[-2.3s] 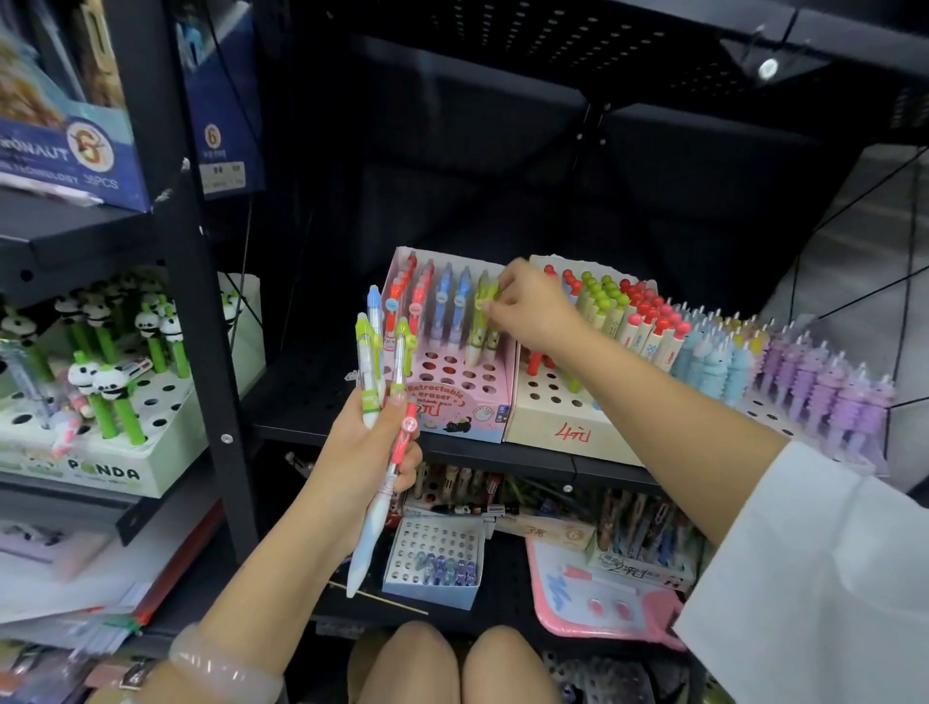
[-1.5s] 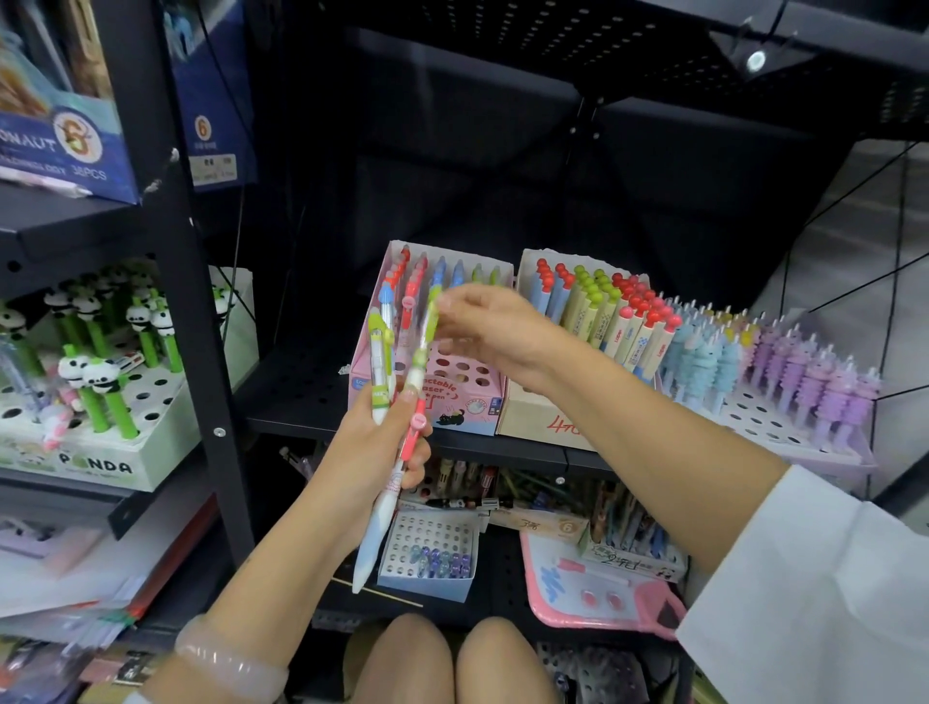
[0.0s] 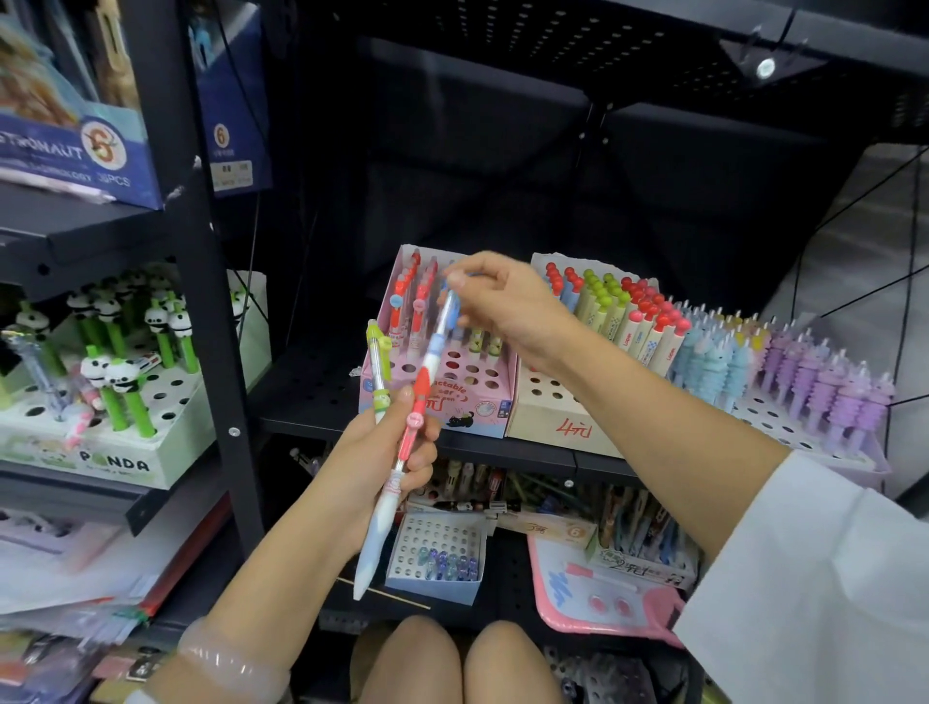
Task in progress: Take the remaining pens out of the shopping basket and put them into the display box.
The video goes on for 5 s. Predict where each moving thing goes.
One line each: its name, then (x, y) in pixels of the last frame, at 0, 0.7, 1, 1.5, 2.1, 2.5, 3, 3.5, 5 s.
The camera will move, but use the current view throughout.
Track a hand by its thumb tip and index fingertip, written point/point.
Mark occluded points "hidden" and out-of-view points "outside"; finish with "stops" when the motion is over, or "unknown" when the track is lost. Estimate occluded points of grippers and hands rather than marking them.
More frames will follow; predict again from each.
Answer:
blue clip pen with red grip: (434, 353) (448, 299) (437, 314) (463, 304) (463, 304) (463, 304) (463, 304) hidden hidden
green and white clip pen: (379, 377) (354, 385) (358, 390) (384, 398) (493, 305) (482, 321) (484, 314) hidden hidden
pink clip pen with pale blue grip: (388, 501) (378, 497) (382, 490) (406, 480) (414, 481) (397, 469) (394, 453) (396, 325) hidden
left hand: (418, 384)/(433, 407) (385, 390)/(405, 415) (393, 399)/(414, 409) (421, 405)/(449, 406) (408, 409)/(423, 406) (395, 390)/(409, 391) (394, 380)/(424, 392) (347, 399)/(357, 380) outside
right hand: (445, 278)/(438, 278) (445, 245)/(465, 247) (427, 273)/(448, 276) (389, 344)/(374, 345) (499, 265)/(508, 257) (469, 335)/(480, 347) (395, 367)/(392, 382) (389, 278)/(404, 287) outside

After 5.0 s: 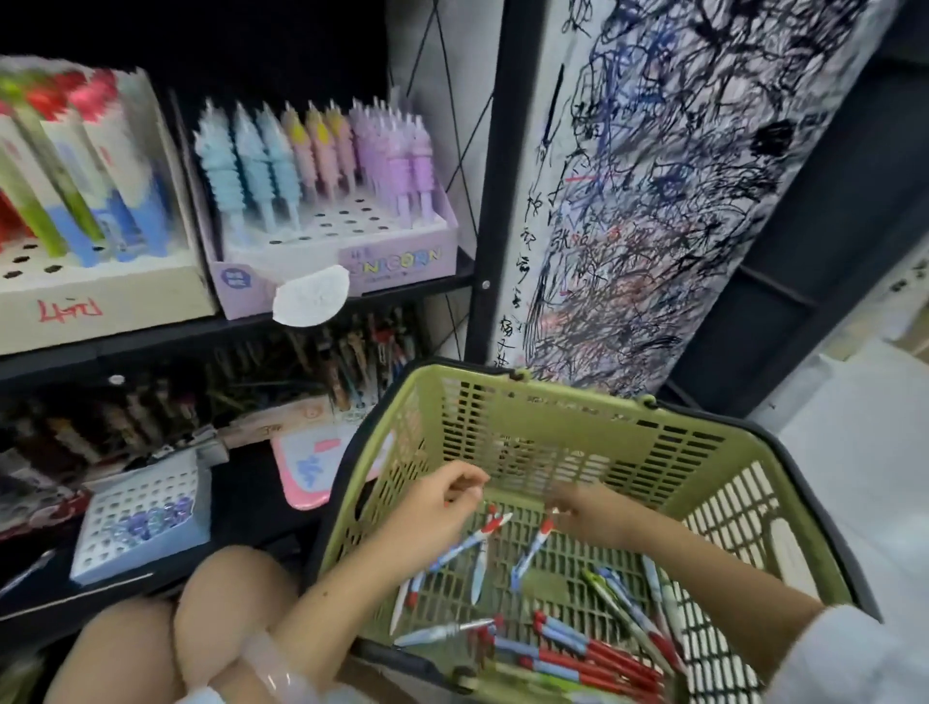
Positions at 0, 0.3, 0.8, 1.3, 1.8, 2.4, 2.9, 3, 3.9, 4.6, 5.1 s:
green and white clip pen: (627, 621) (608, 612) (578, 598) (549, 585) (413, 457) (156, 440) outside outside outside outside outside
blue clip pen with red grip: (639, 617) (609, 607) (561, 590) (517, 575) (399, 399) (37, 375) outside outside outside outside outside
red and blue ball-top pen: hidden hidden hidden hidden (431, 476) (133, 378) outside outside outside outside outside
red and blue ball-top pen: hidden hidden hidden hidden (416, 417) (136, 409) outside outside outside outside outside
left hand: (481, 480)/(497, 472) (484, 504)/(499, 501) (470, 510)/(486, 503) (467, 497)/(484, 496) (426, 445)/(420, 400) (172, 406)/(181, 419) outside outside outside outside outside
right hand: (547, 510)/(542, 498) (579, 586)/(596, 556) (568, 678)/(545, 604) (537, 601)/(536, 582) (393, 389)/(371, 410) (187, 333)/(206, 360) outside outside outside outside outside

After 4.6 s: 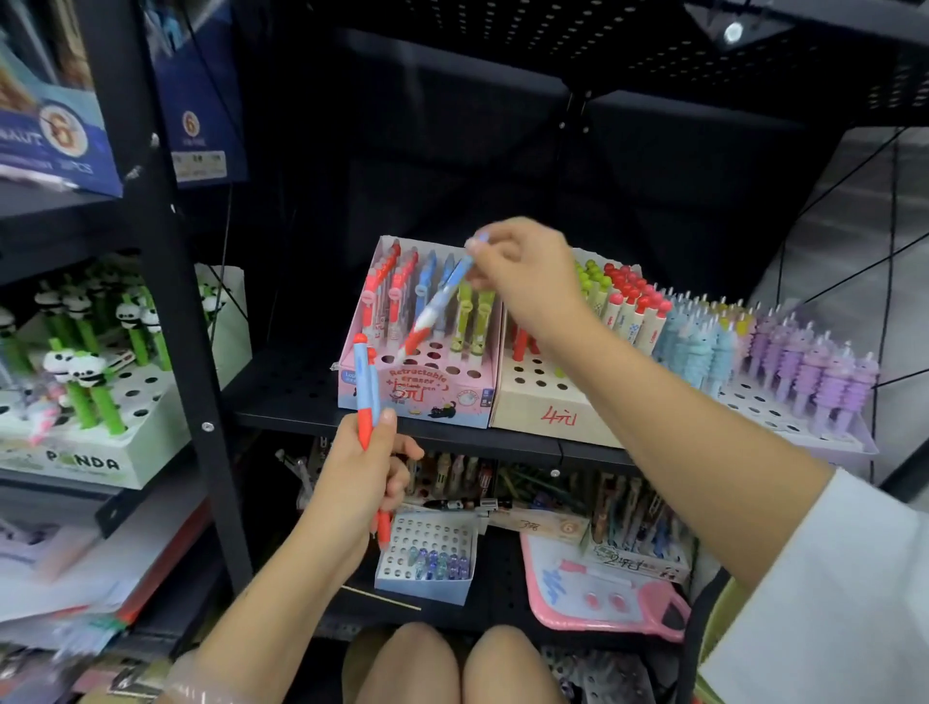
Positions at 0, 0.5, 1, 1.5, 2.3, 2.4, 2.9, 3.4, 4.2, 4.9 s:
blue clip pen with red grip: (436, 305) (447, 288) (442, 299) (448, 301) (448, 301) (448, 301) (448, 301) (448, 301) (448, 301) hidden
red and blue ball-top pen: (377, 443) (357, 441) (358, 432) (384, 431) (564, 291) (564, 291) (550, 315) (569, 303) hidden hidden
red and blue ball-top pen: (364, 421) (337, 427) (332, 426) (354, 427) (424, 432) (423, 430) (451, 421) (479, 418) (531, 325) (566, 340)
left hand: (387, 407)/(398, 415) (362, 416)/(380, 434) (365, 416)/(382, 433) (397, 415)/(404, 434) (444, 422)/(449, 439) (434, 420)/(443, 438) (454, 417)/(474, 420) (475, 413)/(498, 413) (458, 448)/(475, 429) (719, 608)/(750, 609)
right hand: (472, 240)/(473, 243) (453, 231)/(462, 232) (439, 281)/(456, 265) (388, 346)/(382, 354) (575, 236)/(577, 231) (572, 235)/(576, 231) (559, 265)/(560, 257) (467, 355)/(476, 362) (533, 299)/(544, 289) (747, 604)/(733, 604)

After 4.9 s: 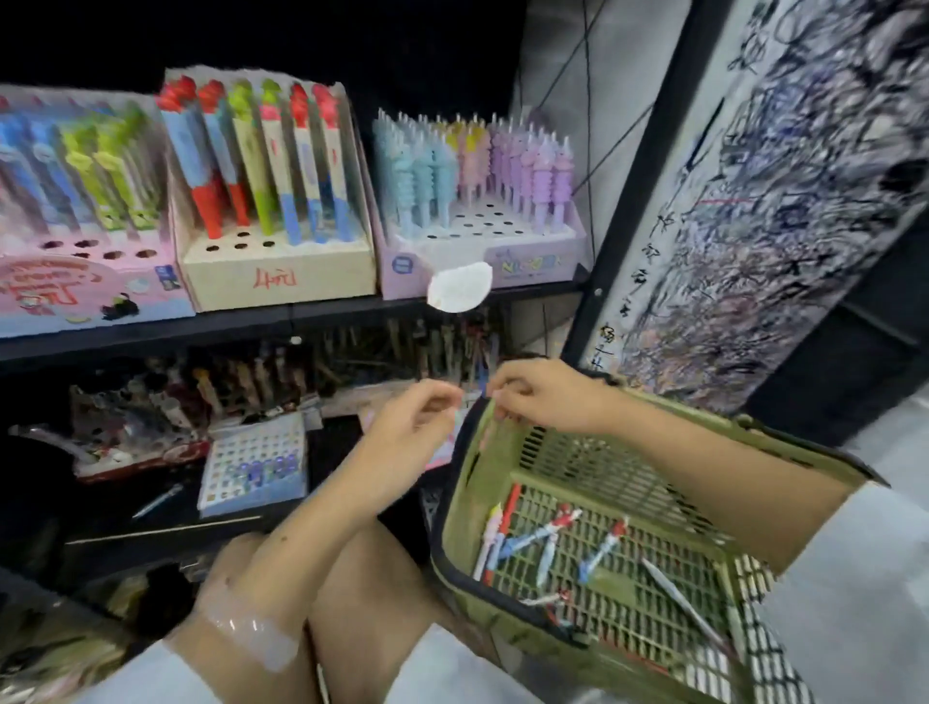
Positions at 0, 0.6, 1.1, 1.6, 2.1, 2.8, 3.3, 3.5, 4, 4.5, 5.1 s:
blue clip pen with red grip: hidden hidden hidden (558, 439) (407, 408) (153, 234) (22, 181) (38, 188) (3, 179) stops
blue clip pen with red grip: hidden hidden hidden (576, 515) (446, 460) (164, 443) (34, 458) (25, 443) (39, 458) (34, 128) (77, 184)
red clip pen with pale blue grip: hidden hidden hidden (541, 448) (377, 414) (14, 398) outside outside outside outside outside
left hand: (456, 407)/(471, 397) (527, 468)/(545, 463) (526, 468)/(547, 465) (545, 447)/(530, 427) (392, 364)/(422, 392) (59, 330)/(132, 358) outside outside outside/(1, 352) outside outside
right hand: (493, 396)/(488, 401) (554, 549)/(523, 523) (609, 568)/(577, 546) (543, 484)/(533, 455) (438, 418)/(449, 456) (120, 131)/(132, 131) outside outside/(23, 127) outside outside (22, 149)/(65, 137)

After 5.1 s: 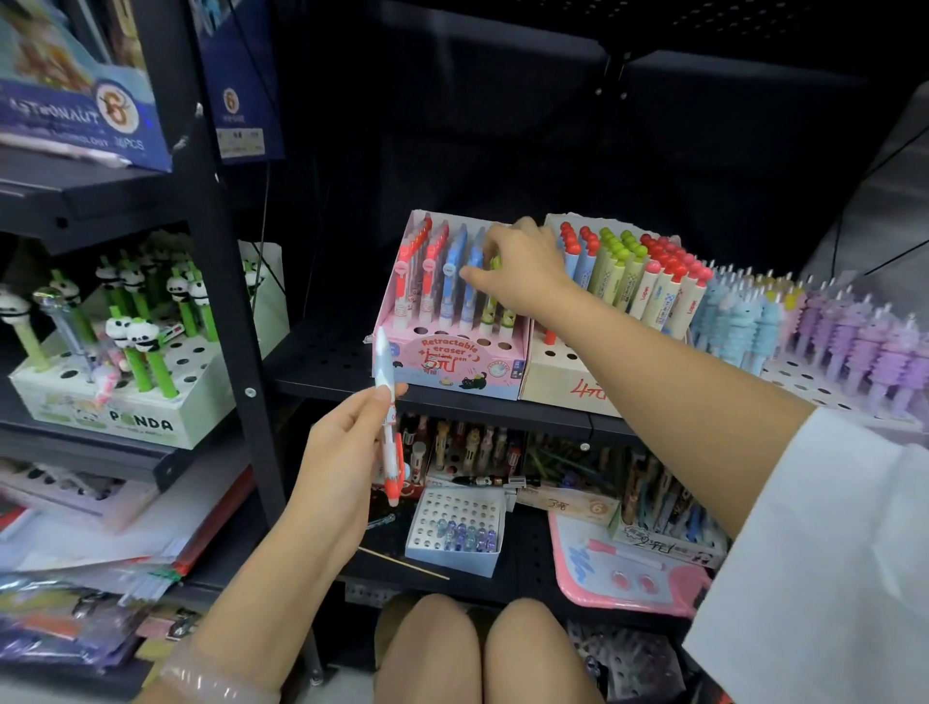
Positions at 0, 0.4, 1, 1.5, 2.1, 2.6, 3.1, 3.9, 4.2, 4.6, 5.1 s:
red clip pen with pale blue grip: (388, 417) (384, 395) (472, 342) (431, 283) (434, 294) hidden hidden hidden hidden hidden hidden
red clip pen with pale blue grip: hidden hidden hidden hidden hidden hidden hidden hidden hidden outside (922, 538)
red and blue ball-top pen: hidden hidden hidden hidden hidden hidden hidden hidden hidden (904, 684) (885, 516)
green ball-top pen: hidden hidden hidden hidden hidden hidden hidden hidden hidden outside (823, 606)
red and blue ball-top pen: hidden hidden hidden hidden hidden hidden hidden hidden hidden outside (808, 601)
pink clip pen with pale blue grip: hidden hidden hidden hidden hidden hidden hidden hidden hidden outside (763, 687)
left hand: (381, 386)/(409, 386) (394, 388)/(385, 380) (443, 408)/(436, 373) (412, 417)/(422, 391) (530, 468)/(548, 451) (843, 703)/outside outside outside outside outside/(843, 685) (815, 669)/(824, 660)
right hand: (463, 264)/(483, 258) (459, 322)/(461, 336) (509, 269)/(505, 278) (422, 248)/(447, 247) (536, 355)/(531, 360) outside outside outside outside outside (852, 488)/(862, 518)

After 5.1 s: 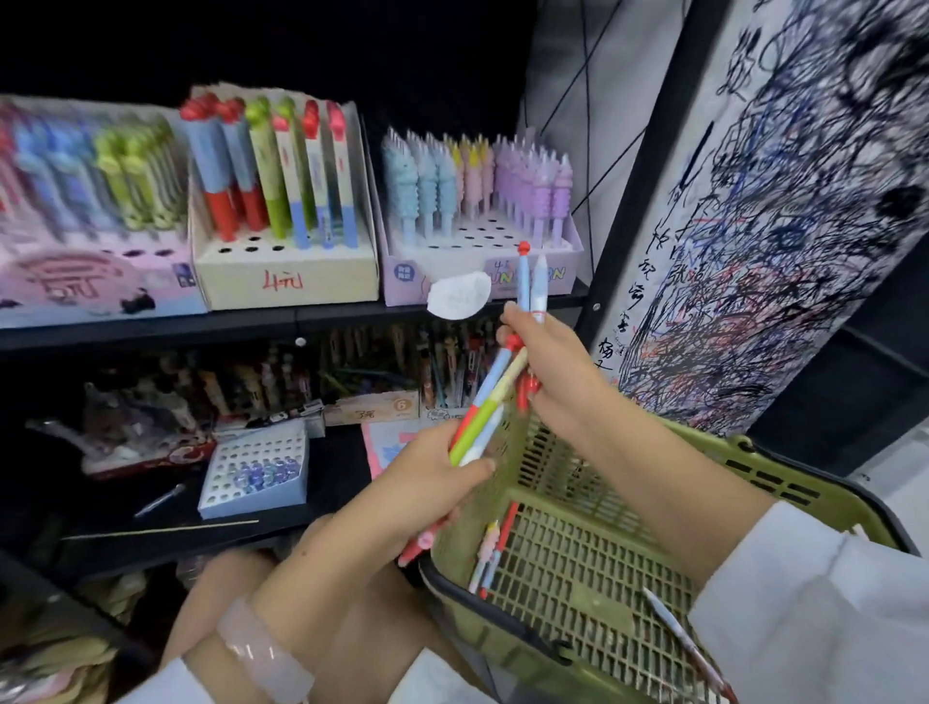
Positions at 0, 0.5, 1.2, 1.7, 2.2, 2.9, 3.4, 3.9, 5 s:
red clip pen with pale blue grip: (536, 327) (370, 339) (193, 344) (70, 352) (23, 187) outside stops
red and blue ball-top pen: (523, 319) (350, 348) (152, 330) (41, 349) outside outside (203, 131) (219, 167) (218, 166)
green ball-top pen: (489, 406) (291, 313) (83, 311) outside outside outside (34, 299) (51, 297) (261, 98)
red and blue ball-top pen: (479, 406) (282, 322) hidden hidden hidden hidden (66, 329) (81, 340) (136, 321)
pink clip pen with pale blue grip: (453, 486) (325, 415) (180, 419) (86, 431) (9, 456) (26, 433) (111, 406) (109, 400) (160, 396)
left hand: (489, 456)/(494, 447) (354, 361)/(365, 350) (197, 332)/(221, 350) (98, 337)/(134, 351) outside/(27, 382) (16, 334)/(44, 344) (104, 327)/(128, 348) (94, 333)/(133, 325) (162, 338)/(194, 333)
right hand: (502, 305)/(505, 326) (343, 322)/(319, 348) (224, 353)/(167, 321) (94, 356)/(77, 331) (28, 152)/(27, 141) outside/(1, 307) (201, 75)/(222, 83) (260, 173)/(252, 174) outside/(261, 5)

